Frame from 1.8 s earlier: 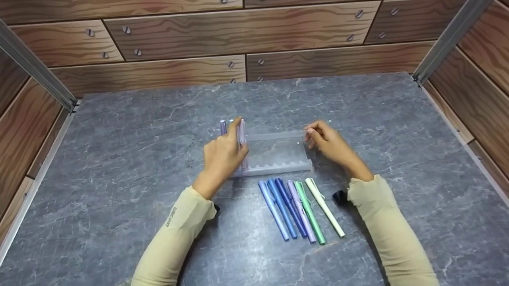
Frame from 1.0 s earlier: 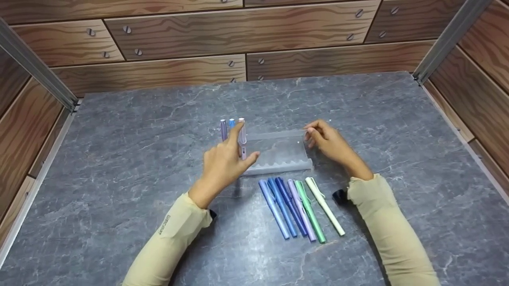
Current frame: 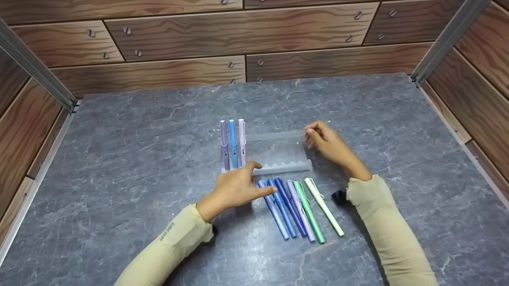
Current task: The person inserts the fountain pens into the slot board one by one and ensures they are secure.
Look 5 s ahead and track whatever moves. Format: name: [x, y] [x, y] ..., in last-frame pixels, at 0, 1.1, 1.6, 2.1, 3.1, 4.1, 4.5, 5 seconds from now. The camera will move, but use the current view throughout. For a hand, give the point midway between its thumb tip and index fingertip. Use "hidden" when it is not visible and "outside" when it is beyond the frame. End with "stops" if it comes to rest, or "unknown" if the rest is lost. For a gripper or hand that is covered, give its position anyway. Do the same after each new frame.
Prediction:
light periwinkle blue fountain pen: [274, 211] [274, 211] [272, 211] [267, 211] [264, 213] [262, 177] [258, 161] [253, 145]
left hand: [276, 181] [278, 194] [275, 196] [274, 195] [275, 196] [273, 162] [267, 146] [262, 136]

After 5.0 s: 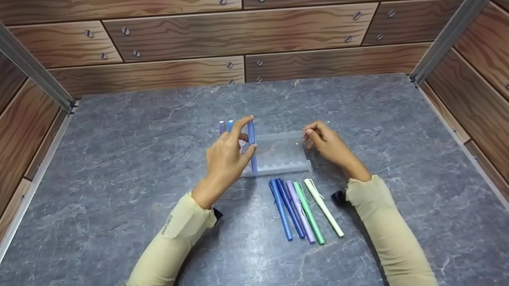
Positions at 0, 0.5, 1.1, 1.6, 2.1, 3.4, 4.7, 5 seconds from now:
left hand: [262, 137] [260, 136] [261, 140] [261, 141] [261, 139] [262, 138] [281, 184] [282, 192]

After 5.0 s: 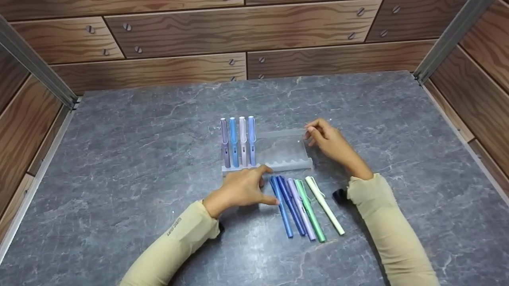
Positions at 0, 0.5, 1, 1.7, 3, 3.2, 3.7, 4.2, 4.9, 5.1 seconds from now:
medium blue fountain pen: [282, 207] [282, 207] [281, 207] [280, 206] [276, 189] [275, 183] [272, 170] [269, 158] [262, 143] [258, 139]
left hand: [283, 190] [282, 191] [283, 190] [281, 190] [281, 171] [279, 166] [276, 155] [272, 145] [266, 132] [262, 130]

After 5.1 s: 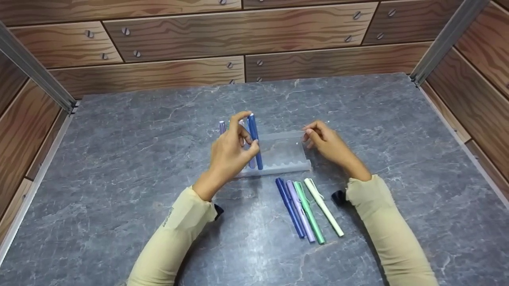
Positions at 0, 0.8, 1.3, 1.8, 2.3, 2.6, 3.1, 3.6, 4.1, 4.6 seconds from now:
left hand: [261, 132] [259, 134] [263, 134] [265, 136] [265, 136] [266, 136] [267, 137] [266, 134] [275, 142] [288, 163]

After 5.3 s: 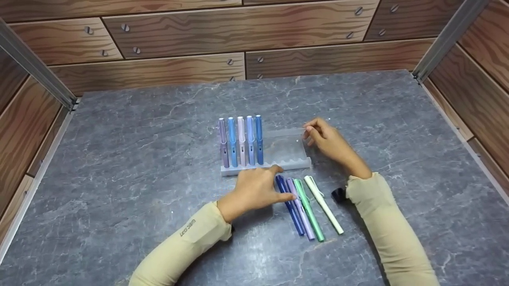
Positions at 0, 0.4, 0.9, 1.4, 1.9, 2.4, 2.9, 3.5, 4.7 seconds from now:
dark navy blue fountain pen: [289, 206] [289, 206] [291, 206] [291, 206] [287, 206] [285, 208] [283, 207] [284, 203] [269, 159]
left hand: [295, 186] [293, 187] [292, 191] [292, 193] [291, 189] [291, 191] [291, 191] [291, 186] [275, 147]

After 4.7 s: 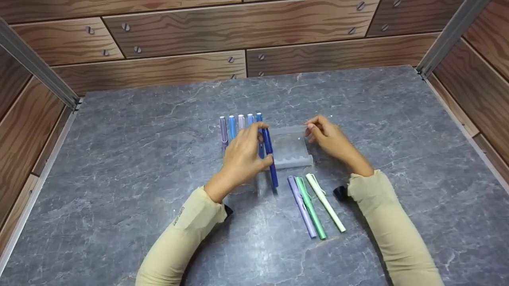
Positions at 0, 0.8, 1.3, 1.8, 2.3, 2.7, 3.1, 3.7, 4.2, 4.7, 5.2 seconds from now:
dark navy blue fountain pen: [270, 157] [267, 140] [269, 139] stops
left hand: [276, 145] [272, 132] [272, 131] [275, 131] [276, 132] [277, 131] [277, 130] [278, 129] [280, 130] [283, 141] [288, 157]

